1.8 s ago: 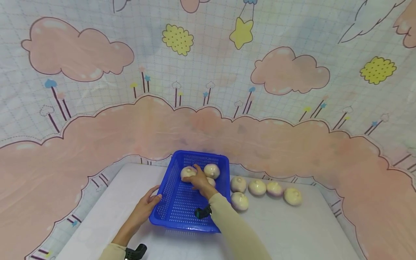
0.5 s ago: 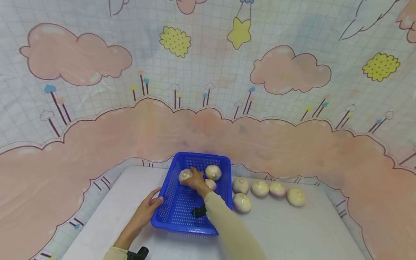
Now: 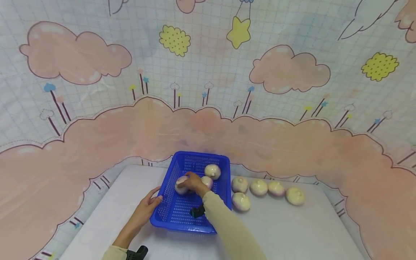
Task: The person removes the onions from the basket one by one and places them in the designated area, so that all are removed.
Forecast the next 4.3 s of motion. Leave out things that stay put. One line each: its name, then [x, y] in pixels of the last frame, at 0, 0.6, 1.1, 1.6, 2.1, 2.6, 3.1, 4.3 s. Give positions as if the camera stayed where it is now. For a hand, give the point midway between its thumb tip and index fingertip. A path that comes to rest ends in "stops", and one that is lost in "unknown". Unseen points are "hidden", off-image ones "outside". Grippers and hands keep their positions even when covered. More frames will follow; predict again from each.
pale onion with a purple patch: [183, 185] [182, 185] [177, 177] [179, 177] [188, 184] [196, 190] [209, 191] [242, 197]
right hand: [178, 181] [175, 181] [170, 173] [173, 173] [182, 179] [191, 185] [204, 186] [238, 191]

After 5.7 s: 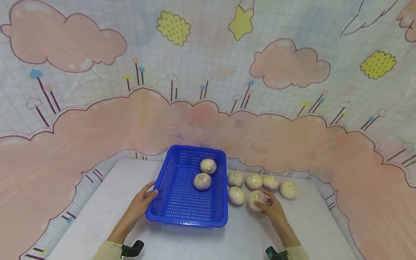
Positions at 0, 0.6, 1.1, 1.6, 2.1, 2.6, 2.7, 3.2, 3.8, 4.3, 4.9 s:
right hand: [253, 195] [253, 195] [252, 194] [257, 193] [263, 187] [250, 184] [247, 184] [232, 184] [221, 180] [210, 175] [203, 169]

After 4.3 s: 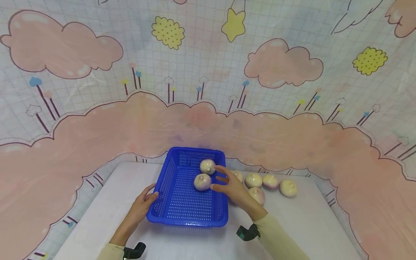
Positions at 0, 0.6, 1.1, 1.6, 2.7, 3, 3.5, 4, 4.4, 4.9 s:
right hand: [209, 175] [202, 170] [196, 169] [197, 171] [195, 179] [195, 180] [194, 178] [193, 178] [193, 181] [199, 181]

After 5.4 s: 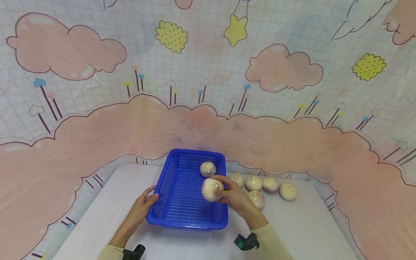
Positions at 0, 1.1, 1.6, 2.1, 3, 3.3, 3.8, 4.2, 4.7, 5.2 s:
pale onion with a purple patch: [212, 190] [238, 192] [251, 191] [266, 195] [277, 203] [276, 203] stops
right hand: [208, 185] [234, 186] [249, 185] [264, 189] [274, 197] [273, 198] [273, 199] [273, 199] [273, 198] [278, 196]

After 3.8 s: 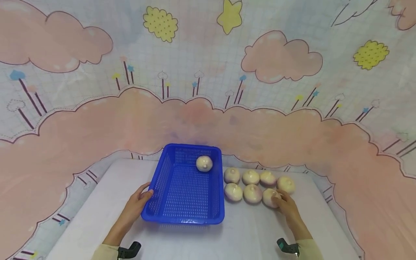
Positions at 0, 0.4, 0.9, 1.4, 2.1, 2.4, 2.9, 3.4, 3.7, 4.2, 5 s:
right hand: [270, 193] [270, 194] [270, 193] [275, 190] [263, 178] [249, 175] [232, 171] [214, 167] [208, 159] [200, 158] [198, 159]

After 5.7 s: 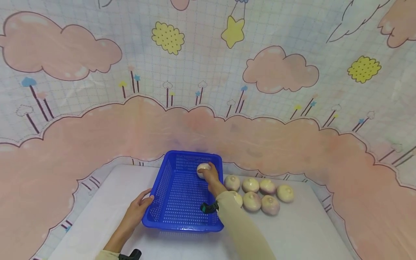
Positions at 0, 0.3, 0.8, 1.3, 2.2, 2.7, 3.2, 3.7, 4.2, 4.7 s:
cream-white onion: [204, 171] [204, 171] [203, 173] [198, 173] [190, 176] [185, 174] [186, 173] [187, 176] [189, 179] [199, 182]

